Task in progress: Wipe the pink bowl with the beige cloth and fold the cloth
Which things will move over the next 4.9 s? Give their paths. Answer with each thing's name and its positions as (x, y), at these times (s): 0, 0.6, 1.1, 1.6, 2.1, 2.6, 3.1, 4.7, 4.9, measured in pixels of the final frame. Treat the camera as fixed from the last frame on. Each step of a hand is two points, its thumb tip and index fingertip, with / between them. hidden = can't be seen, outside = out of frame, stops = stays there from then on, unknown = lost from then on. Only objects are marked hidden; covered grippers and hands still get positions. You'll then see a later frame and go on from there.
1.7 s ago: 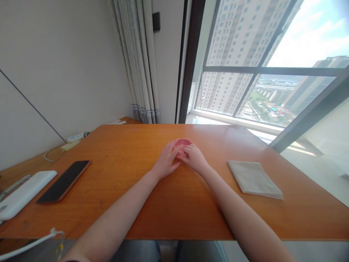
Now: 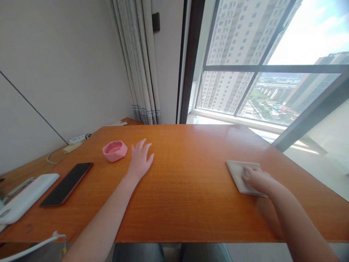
pink bowl: (115, 151) (115, 151) (115, 151) (115, 151) (115, 151) (115, 148) (160, 143) (192, 160) (192, 160)
beige cloth: (246, 178) (113, 182) (96, 182) (96, 182) (96, 182) (96, 182) (96, 182) hidden (142, 162)
left hand: (152, 153)/(151, 145) (120, 186)/(123, 177) (133, 166)/(130, 161) (177, 154)/(173, 149) (177, 155)/(176, 150) (127, 146)/(120, 148) (165, 148)/(162, 152) unknown
right hand: (243, 174)/(244, 171) (176, 163)/(176, 155) (177, 157)/(178, 152) (180, 155)/(178, 149) (179, 157)/(174, 150) (180, 157)/(175, 154) (184, 145)/(180, 144) (188, 149)/(185, 146) (188, 149)/(185, 146)

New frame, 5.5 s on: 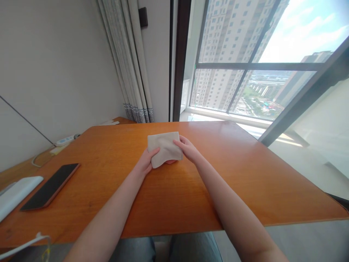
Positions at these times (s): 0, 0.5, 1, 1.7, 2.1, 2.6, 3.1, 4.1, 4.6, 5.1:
pink bowl: (171, 161) hidden hidden (164, 151) (158, 146) (154, 145) (154, 145) (155, 144) (152, 144) (152, 145)
left hand: (160, 149)/(160, 143) (159, 151)/(161, 144) (157, 148)/(154, 143) (163, 153)/(160, 148) (161, 150)/(154, 144) (154, 148)/(149, 139) (159, 149)/(152, 145) (164, 152)/(150, 138) (163, 151)/(151, 139) unknown
right hand: (174, 140)/(170, 141) (170, 147)/(164, 148) (170, 142)/(164, 146) (169, 162)/(167, 159) (162, 159)/(162, 156) (161, 157)/(159, 157) (160, 157)/(159, 156) (163, 154)/(163, 154) stops

